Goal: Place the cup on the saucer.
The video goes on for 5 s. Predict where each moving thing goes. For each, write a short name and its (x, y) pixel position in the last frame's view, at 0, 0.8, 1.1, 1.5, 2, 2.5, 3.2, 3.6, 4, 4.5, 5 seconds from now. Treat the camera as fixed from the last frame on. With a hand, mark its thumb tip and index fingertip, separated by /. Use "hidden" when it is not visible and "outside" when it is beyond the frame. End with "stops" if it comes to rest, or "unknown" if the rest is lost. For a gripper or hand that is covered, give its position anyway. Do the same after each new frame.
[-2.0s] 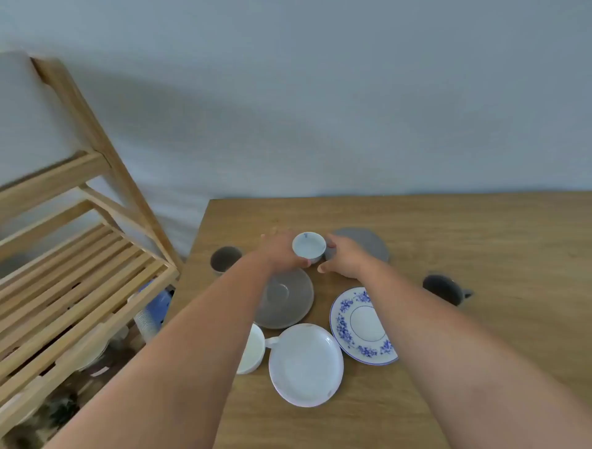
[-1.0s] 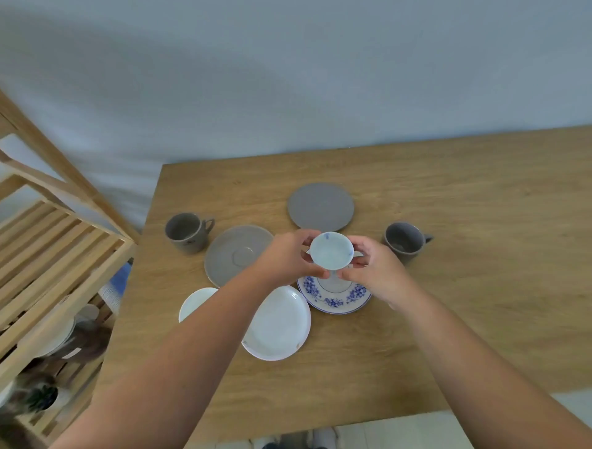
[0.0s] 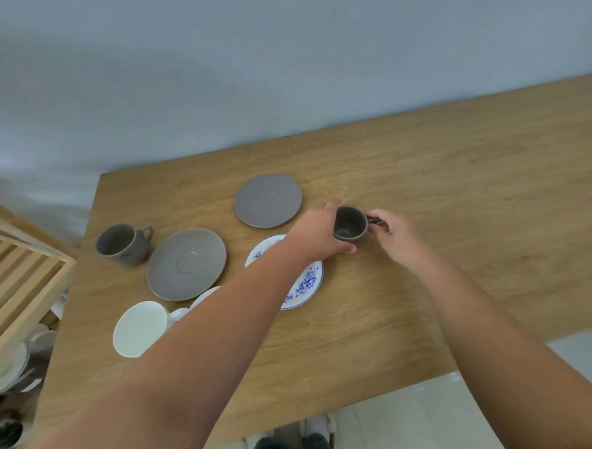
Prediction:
dark gray cup: (350, 224) (263, 180) (266, 184) stops
warm gray cup: (123, 244) (123, 244) (123, 244) (123, 244) (118, 243) (172, 248) (180, 253) stops
white teacup: (142, 329) (142, 329) (142, 329) (142, 329) (142, 329) (142, 329) (162, 326) (192, 314) (239, 308) (242, 301) (230, 306)
left hand: (356, 250)/(338, 197) (271, 199)/(255, 169) (271, 204)/(249, 167) (163, 216)/(137, 182) (135, 262)/(115, 234) (177, 275)/(167, 236) (158, 367)/(150, 299) (185, 354)/(166, 300) (231, 350)/(210, 294) (222, 353)/(191, 288) (248, 259)/(246, 239)
right hand: (370, 226)/(362, 214) (284, 175)/(275, 172) (287, 179)/(275, 169) (202, 185)/(179, 177) (143, 230)/(134, 230) (194, 237)/(185, 235) (173, 321)/(166, 310) (196, 312)/(183, 307) (243, 310)/(232, 305) (251, 312)/(250, 289) (330, 287)/(329, 268)

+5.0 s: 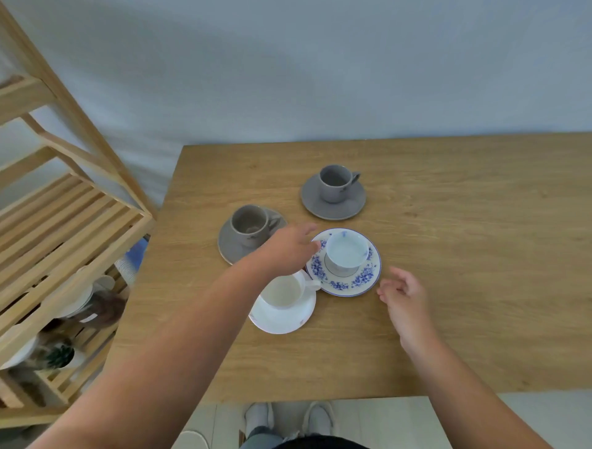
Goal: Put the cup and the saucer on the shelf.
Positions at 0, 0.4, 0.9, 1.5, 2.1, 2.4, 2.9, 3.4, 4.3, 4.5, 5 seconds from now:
pale blue-and-white teacup: (345, 253) (345, 253) (347, 234) (136, 230) outside outside outside outside outside outside outside
blue floral saucer: (343, 263) (343, 263) (345, 247) (152, 248) (10, 297) outside outside outside outside stops
left hand: (319, 242)/(316, 225) (308, 242)/(322, 239) (313, 226)/(322, 220) (89, 241)/(101, 235) outside outside outside outside outside outside (32, 320)/(33, 301)
right hand: (386, 285)/(388, 268) (374, 270)/(373, 262) (378, 249)/(376, 235) (193, 214)/(175, 206) (67, 272)/(54, 262) (30, 287)/(26, 279) (18, 289)/(18, 283) outside/(10, 267) outside outside (61, 285)/(43, 284)

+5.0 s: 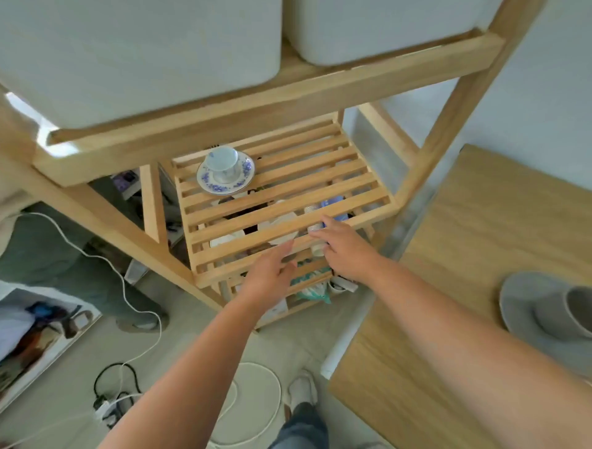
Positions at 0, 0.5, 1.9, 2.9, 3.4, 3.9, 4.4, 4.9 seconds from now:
warm gray cup: (569, 312) (569, 312) (569, 312) (569, 312) (569, 312) (569, 312) (569, 312) (547, 302)
warm gray saucer: (547, 322) (547, 322) (547, 322) (547, 322) (547, 322) (547, 322) (547, 322) (527, 315)
white teacup: outside outside (379, 305) (239, 216) (234, 215) stops
white saucer: outside outside (364, 310) (244, 229) (237, 224) stops
left hand: (293, 260)/(293, 239) (501, 390)/(508, 356) (326, 308)/(318, 278) (221, 242)/(220, 223) (234, 249)/(213, 230) (399, 304)/(398, 281) (513, 328)/(497, 302) (495, 319)/(486, 294)
right hand: (326, 243)/(308, 229) outside (396, 298)/(389, 278) (271, 223)/(267, 217) (280, 226)/(278, 219) (466, 342)/(452, 330) outside (580, 353)/(583, 336)

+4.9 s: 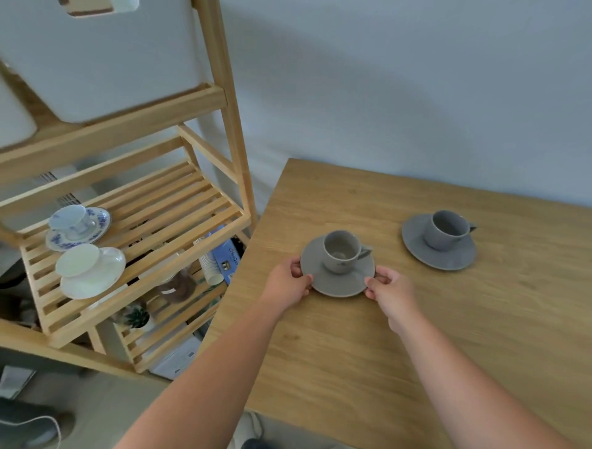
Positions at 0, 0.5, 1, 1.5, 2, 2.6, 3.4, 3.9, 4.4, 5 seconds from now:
dark gray cup: (446, 231) (446, 231) (446, 231) (446, 231) (446, 231) (446, 231) (446, 231) (446, 231) (446, 231) (401, 239)
dark gray saucer: (438, 243) (438, 243) (438, 243) (438, 243) (438, 243) (438, 243) (438, 243) (438, 243) (428, 245) (389, 254)
warm gray cup: (341, 252) (237, 230) (176, 214) (174, 213) (157, 202) (148, 184) stops
warm gray saucer: (338, 267) (238, 244) (181, 226) (178, 225) (161, 214) (153, 196) stops
left hand: (310, 276)/(305, 260) (214, 261)/(205, 247) (177, 244)/(159, 237) (173, 242)/(144, 230) (155, 233)/(134, 226) (147, 213)/(129, 208) (203, 250)/(205, 236) (356, 275)/(357, 265) (412, 242)/(403, 235) (375, 259)/(367, 246)
right hand: (368, 279)/(372, 268) (269, 249)/(269, 236) (211, 222)/(204, 215) (195, 232)/(206, 215) (174, 230)/(191, 199) (179, 207)/(183, 190) (231, 240)/(221, 238) (437, 294)/(431, 280) (479, 256)/(477, 251) (431, 261)/(432, 250)

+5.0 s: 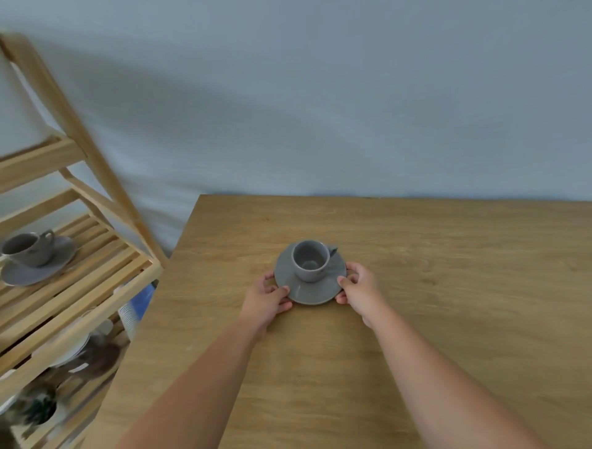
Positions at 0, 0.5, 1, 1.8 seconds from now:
dark gray cup: (310, 260) (185, 275) (73, 287) (51, 285)
dark gray saucer: (310, 275) (211, 287) (121, 298) (106, 297)
left hand: (288, 287)/(280, 274) (164, 307)/(158, 297) (55, 325)/(49, 318) (35, 318)/(30, 313)
right hand: (340, 277)/(342, 265) (224, 283)/(226, 272) (122, 287)/(127, 275) (96, 283)/(106, 274)

